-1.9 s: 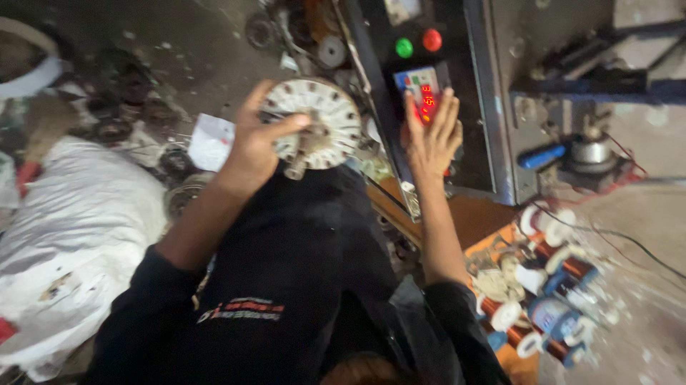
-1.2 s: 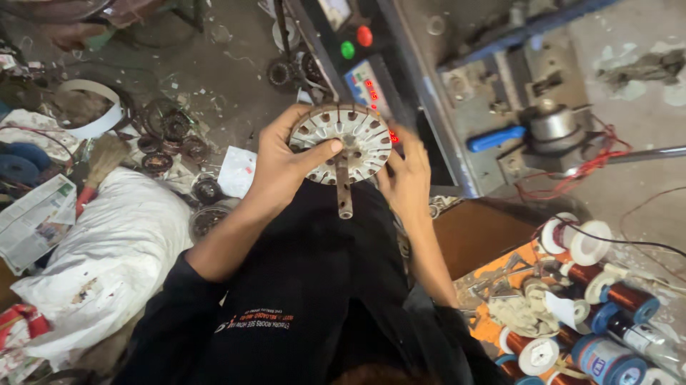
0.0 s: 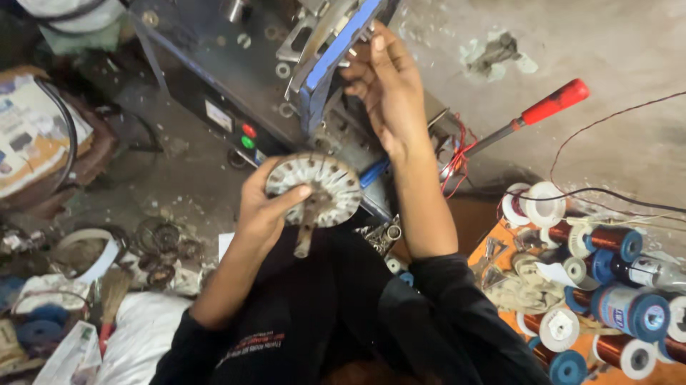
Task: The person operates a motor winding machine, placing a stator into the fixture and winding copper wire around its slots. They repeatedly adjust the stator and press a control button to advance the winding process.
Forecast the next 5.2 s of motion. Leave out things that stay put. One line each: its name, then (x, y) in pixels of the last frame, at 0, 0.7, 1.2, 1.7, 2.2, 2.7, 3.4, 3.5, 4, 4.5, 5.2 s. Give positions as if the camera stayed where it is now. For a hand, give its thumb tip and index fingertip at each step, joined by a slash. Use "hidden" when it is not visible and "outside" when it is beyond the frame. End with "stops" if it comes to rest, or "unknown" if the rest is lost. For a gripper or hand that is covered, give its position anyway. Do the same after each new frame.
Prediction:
round slotted metal stator with shaft: (313, 190) (365, 129) (379, 109) (390, 99) (396, 92) (408, 97) (394, 61) (397, 49) (390, 43) (386, 45) (387, 55)
left hand: (309, 190)/(302, 163) (362, 139)/(352, 116) (375, 119)/(360, 94) (390, 102)/(374, 79) (389, 96)/(375, 63) (378, 78)/(399, 50) (352, 54)/(369, 34) (363, 37)/(380, 18) (379, 14)/outside (349, 35)/(379, 17) (307, 180)/(290, 167)
right hand: (380, 44)/(369, 25) (414, 167)/(410, 157) (385, 177)/(384, 160) (415, 147)/(421, 152) (398, 90)/(422, 48) (411, 81)/(431, 49) (383, 50)/(400, 16) (377, 43)/(394, 6) (362, 46)/(372, 16) (364, 30)/outside (368, 42)/outside

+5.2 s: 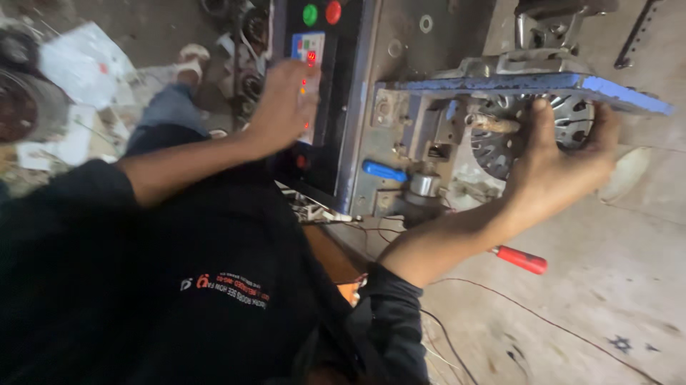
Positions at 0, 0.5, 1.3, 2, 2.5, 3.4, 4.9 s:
round slotted metal stator with shaft: (532, 128) (535, 129) (543, 126) (538, 128) (535, 133) (572, 123) (573, 123)
left hand: (319, 107)/(323, 80) (284, 89)/(300, 41) (365, 97)/(371, 84) (516, 99)/(524, 90) (506, 110)/(517, 103) (548, 47)/(572, 24) (677, 196)/outside
right hand: (539, 106)/(596, 96) (546, 101)/(602, 96) (556, 102)/(606, 98) (558, 103)/(610, 95) (568, 100)/(615, 87) (563, 103)/(607, 90) (586, 99)/(631, 91)

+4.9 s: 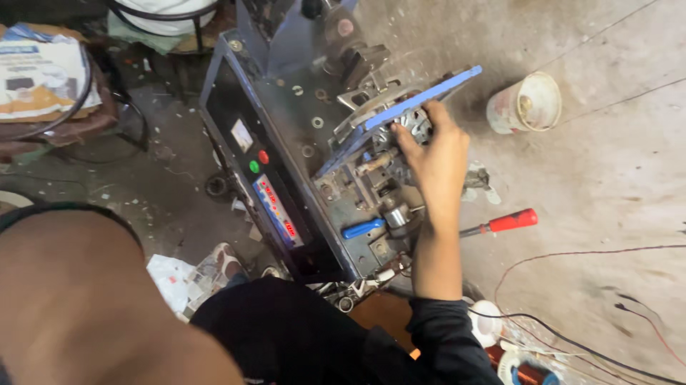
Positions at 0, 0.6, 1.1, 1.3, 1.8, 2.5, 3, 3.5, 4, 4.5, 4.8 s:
round slotted metal stator with shaft: (406, 142) (405, 141) (411, 146) (414, 149) (415, 154) (416, 154) (415, 152) (416, 153) (413, 145) (415, 155) (413, 152)
left hand: (303, 233)/(306, 216) (356, 195)/(369, 182) (387, 143)/(392, 136) (390, 146)/(393, 136) (394, 150)/(400, 143) (387, 145)/(392, 140) (384, 144)/(390, 139) (395, 153)/(400, 143) (388, 147)/(395, 138) (394, 152)/(399, 145) (388, 149)/(397, 138)
right hand: (398, 126)/(419, 102) (395, 126)/(417, 102) (395, 128)/(414, 99) (395, 129)/(411, 97) (394, 132)/(411, 101) (398, 129)/(413, 96) (398, 131)/(414, 97) (398, 133)/(414, 100) (383, 130)/(401, 102) (394, 135)/(408, 102) (390, 133)/(404, 101)

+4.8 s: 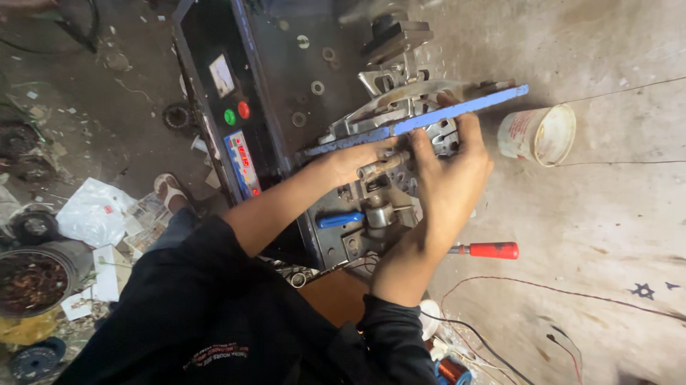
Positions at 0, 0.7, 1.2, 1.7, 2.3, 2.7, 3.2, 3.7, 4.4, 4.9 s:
left hand: (395, 137)/(406, 127) (392, 135)/(404, 126) (398, 142)/(408, 134) (403, 144)/(410, 139) (398, 146)/(407, 135) (401, 144)/(409, 135) (400, 146)/(408, 131) (396, 138)/(406, 128) (370, 166)/(387, 153) (306, 181)/(316, 167)

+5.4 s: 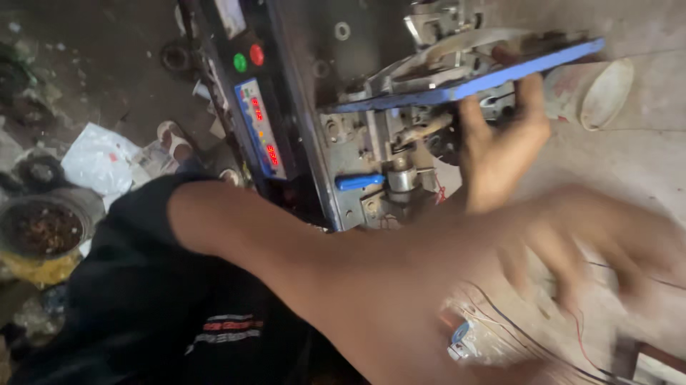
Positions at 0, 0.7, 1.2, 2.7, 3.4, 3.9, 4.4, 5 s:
round slotted metal stator with shaft: (478, 120) (461, 106) (459, 105) (451, 108) (440, 128) (432, 124) (427, 136) (431, 140)
left hand: (487, 275)/(497, 242) outside outside (444, 131)/(430, 84) (429, 130)/(444, 96) (407, 142)/(426, 110) (409, 140)/(425, 104) (409, 153)/(420, 112)
right hand: (463, 83)/(498, 51) (458, 80)/(496, 45) (457, 78)/(495, 51) (460, 88)/(503, 50) (443, 129)/(485, 128) (437, 141)/(484, 127) (459, 154)/(437, 131) (431, 133)/(444, 122)

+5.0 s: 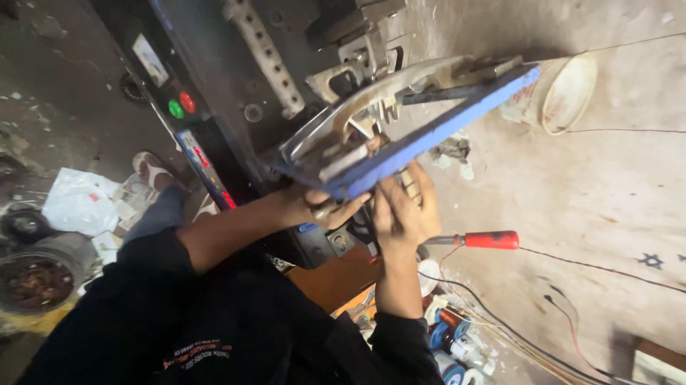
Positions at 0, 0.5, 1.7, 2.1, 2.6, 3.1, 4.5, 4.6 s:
round slotted metal stator with shaft: (377, 187) (400, 192) (391, 161) (396, 163) (386, 175) (392, 181) stops
left hand: (358, 197)/(363, 158) (350, 154)/(370, 144) (368, 120)/(385, 101) (365, 121)/(384, 118) (231, 184)/(219, 170) (175, 134)/(175, 118) (373, 142)/(388, 127) (373, 144)/(386, 127)
right hand: (377, 179)/(389, 171) (398, 188)/(412, 175) (375, 157)/(383, 145) (369, 157)/(383, 145) (383, 151)/(402, 144) (383, 155)/(400, 144) (371, 171)/(386, 159) (370, 170)/(387, 159)

